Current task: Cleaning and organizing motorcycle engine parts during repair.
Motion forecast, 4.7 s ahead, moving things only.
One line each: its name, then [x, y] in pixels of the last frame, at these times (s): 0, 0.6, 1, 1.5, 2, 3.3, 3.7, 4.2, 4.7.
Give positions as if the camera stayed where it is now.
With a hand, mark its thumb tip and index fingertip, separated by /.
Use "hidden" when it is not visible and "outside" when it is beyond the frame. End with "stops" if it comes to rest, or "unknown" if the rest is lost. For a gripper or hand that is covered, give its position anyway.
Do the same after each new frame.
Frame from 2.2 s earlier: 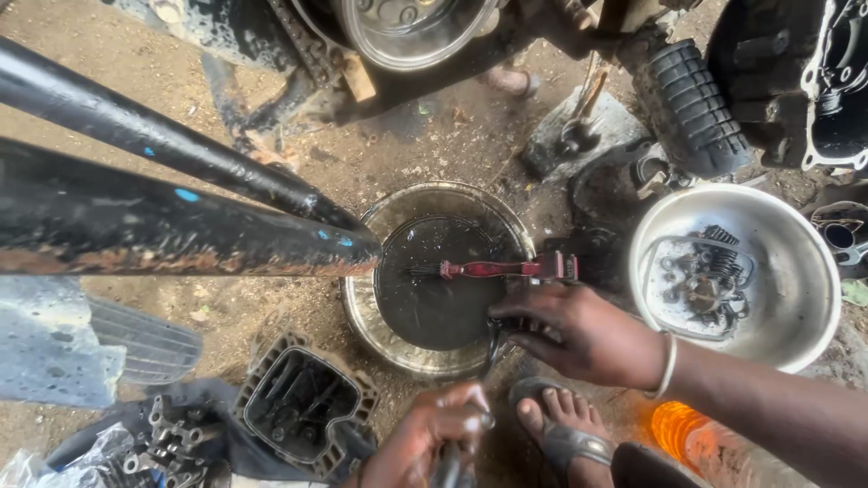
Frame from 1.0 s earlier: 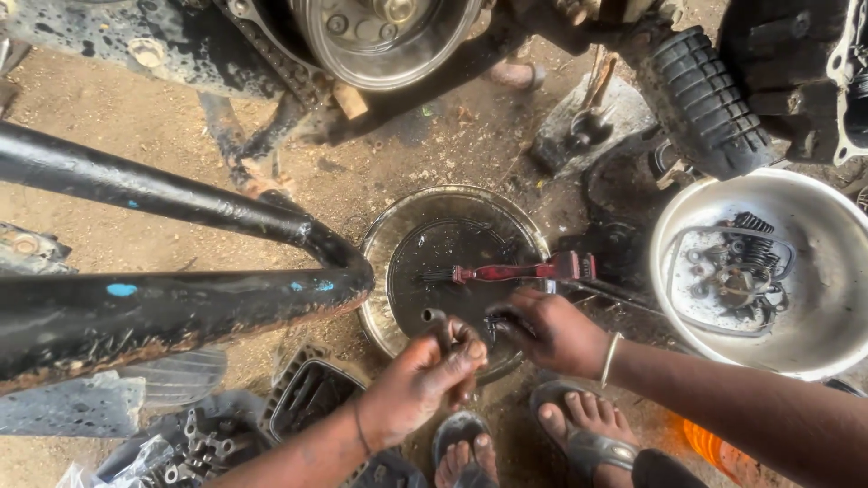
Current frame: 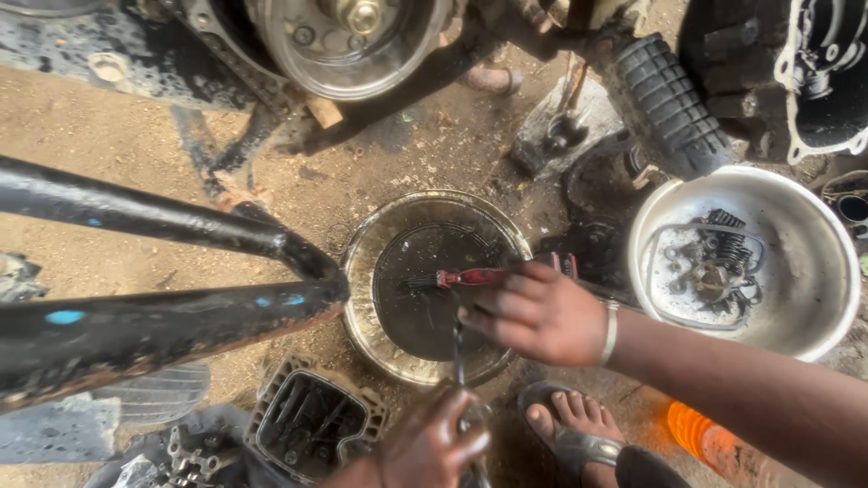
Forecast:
bent dark metal pipe: [461, 396] [463, 399] [454, 366] [464, 371] [471, 369] [438, 299] [440, 300] [440, 349] [426, 365]
left hand: [487, 464]/[470, 441] [479, 479]/[480, 410] outside/[489, 375] [504, 451]/[484, 444] [507, 482]/[492, 407] [456, 357]/[476, 324] [454, 388]/[474, 319] [435, 368]/[458, 361] [422, 385]/[448, 368]
right hand: [485, 329]/[468, 311] [476, 383]/[474, 369] [465, 356]/[454, 345] [475, 313]/[449, 277] [478, 272]/[472, 268] [469, 315]/[470, 296] [484, 266]/[481, 258] [464, 292]/[462, 295] [466, 271]/[463, 289]

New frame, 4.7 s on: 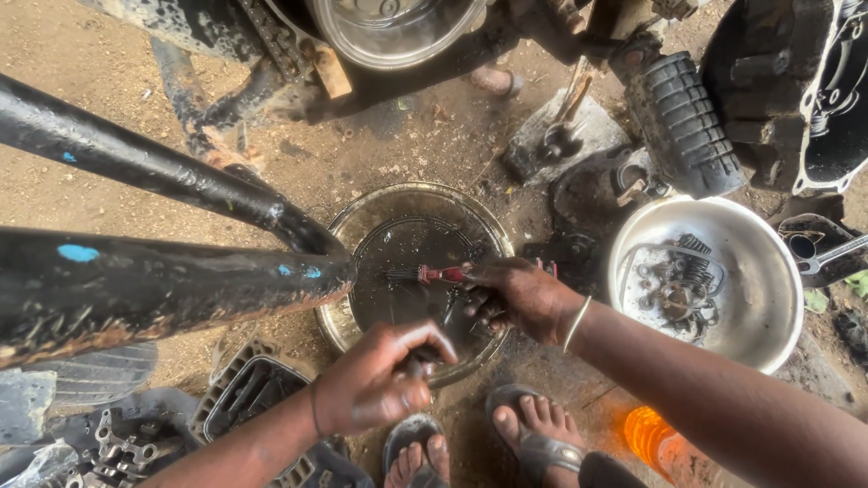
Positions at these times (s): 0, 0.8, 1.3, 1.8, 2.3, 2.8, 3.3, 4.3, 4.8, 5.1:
bent dark metal pipe: [427, 361] [455, 296] [456, 280] [468, 363] [469, 367] [453, 347] [459, 347] [458, 306] [450, 306] [446, 309]
left hand: [428, 382]/[444, 367] [466, 332]/[477, 294] [468, 317]/[484, 290] [501, 425]/[495, 388] [487, 412]/[485, 393] [476, 442]/[467, 359] [468, 448]/[471, 363] [430, 383]/[435, 288] [401, 373]/[398, 297] [394, 356]/[384, 314]
right hand: [468, 269]/[462, 287] [462, 328]/[483, 309] [480, 302]/[501, 282] [483, 272]/[478, 269] [482, 273]/[471, 306] [498, 290]/[490, 271] [514, 288]/[485, 279] [527, 254]/[507, 252] [521, 249]/[508, 266] [518, 269]/[503, 259]

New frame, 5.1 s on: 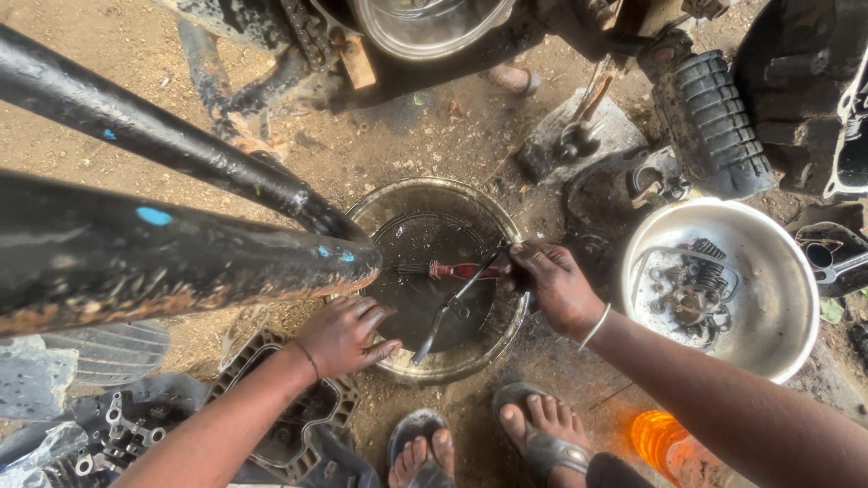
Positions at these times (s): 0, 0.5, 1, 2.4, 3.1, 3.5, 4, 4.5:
bent dark metal pipe: [450, 302] [449, 303] [454, 303] [463, 369] [457, 303] [452, 281] [454, 277] [468, 292]
left hand: [396, 349]/[387, 307] [400, 348]/[391, 312] [413, 393]/[428, 303] [436, 463]/[487, 371] [449, 358]/[476, 329] [451, 323]/[476, 298] [458, 319]/[478, 292] [466, 337]/[485, 312]
right hand: [525, 264]/[509, 254] [524, 255]/[507, 261] [536, 273]/[517, 250] [518, 281]/[501, 293] [528, 264]/[522, 284] [542, 264]/[541, 277] [531, 263]/[538, 278] [506, 266]/[519, 268]

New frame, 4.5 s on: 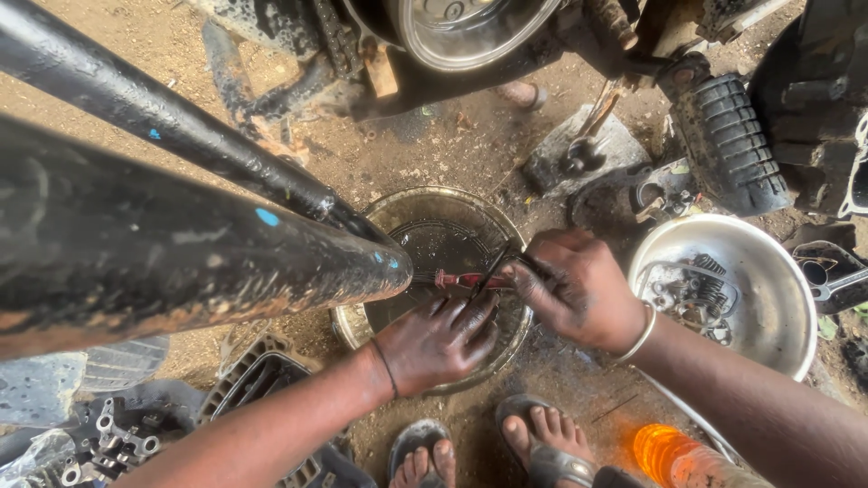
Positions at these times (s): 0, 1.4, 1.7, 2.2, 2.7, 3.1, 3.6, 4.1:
bent dark metal pipe: [472, 301] [489, 385] [484, 353] [480, 325] [469, 309] stops
left hand: [468, 345]/[487, 321] [508, 474]/[521, 385] [499, 451]/[513, 384] [486, 368]/[501, 336] [469, 367]/[498, 332] [468, 393]/[480, 335] [473, 407]/[476, 354] [470, 416]/[463, 372]
right hand: [513, 276]/[525, 279] [490, 311]/[478, 320] [500, 293]/[500, 297] [518, 332]/[532, 322] [526, 297]/[538, 286] [528, 295]/[536, 270] [515, 287]/[519, 259] [511, 288]/[511, 260]

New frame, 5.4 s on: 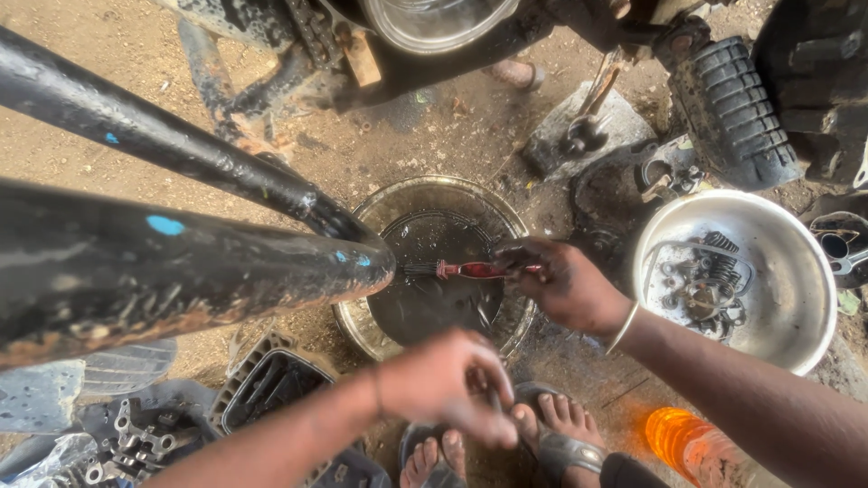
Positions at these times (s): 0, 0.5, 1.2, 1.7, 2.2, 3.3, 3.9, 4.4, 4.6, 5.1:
bent dark metal pipe: [481, 373] [369, 327] [409, 321] [473, 351] [481, 348] [505, 321] [487, 400] [533, 305] [514, 291] [478, 380]
left hand: [493, 435]/[493, 403] [282, 352]/[336, 335] [342, 354]/[386, 350] [463, 445]/[446, 413] [467, 408]/[456, 399] [501, 358]/[493, 348] [490, 439]/[479, 412] [517, 323]/[540, 289] [490, 346]/[484, 342] [493, 433]/[476, 431]
right hand: [512, 281]/[497, 255] [548, 268]/[530, 251] [559, 267]/[543, 249] [535, 284]/[521, 269] [503, 301]/[506, 278] [537, 312]/[576, 306] [479, 336]/[491, 333] [535, 331]/[575, 329] [558, 265]/[576, 264] [476, 323]/[480, 311]

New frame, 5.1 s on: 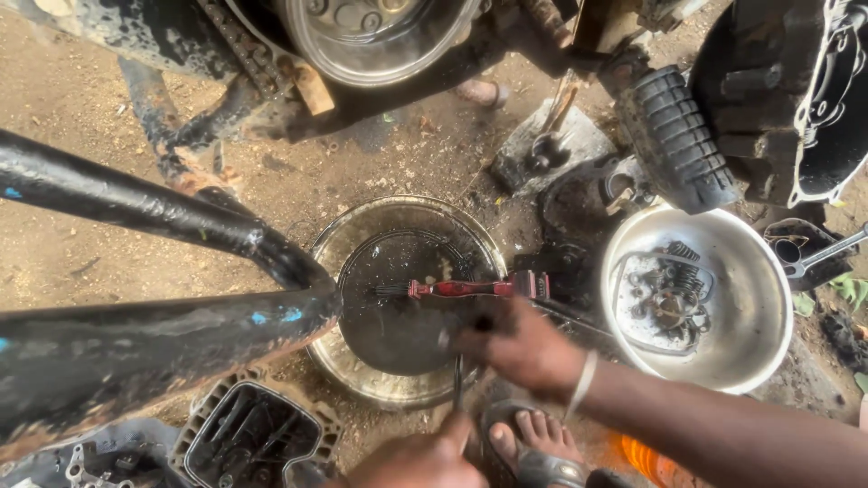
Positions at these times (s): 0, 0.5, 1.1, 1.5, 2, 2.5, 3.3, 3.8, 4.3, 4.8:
bent dark metal pipe: [457, 404] [463, 348] [443, 337] [439, 337] [440, 346] [452, 348] [444, 338] [446, 376] [439, 387] [370, 350]
left hand: [473, 459]/[457, 457] [459, 398]/[465, 382] [432, 384]/[432, 373] [429, 390]/[431, 373] [419, 421]/[432, 395] [433, 453]/[449, 392] [419, 455]/[443, 376] [407, 444]/[432, 386] [412, 440]/[425, 411] [339, 318]/[366, 322]
right hand: [452, 348]/[457, 334] [491, 299]/[505, 296] [497, 317]/[493, 273] [499, 315]/[496, 278] [486, 298]/[477, 290] [487, 283]/[477, 283] [490, 277]/[486, 284] [482, 297]/[475, 312] [473, 317]/[466, 333] [509, 290]/[487, 294]

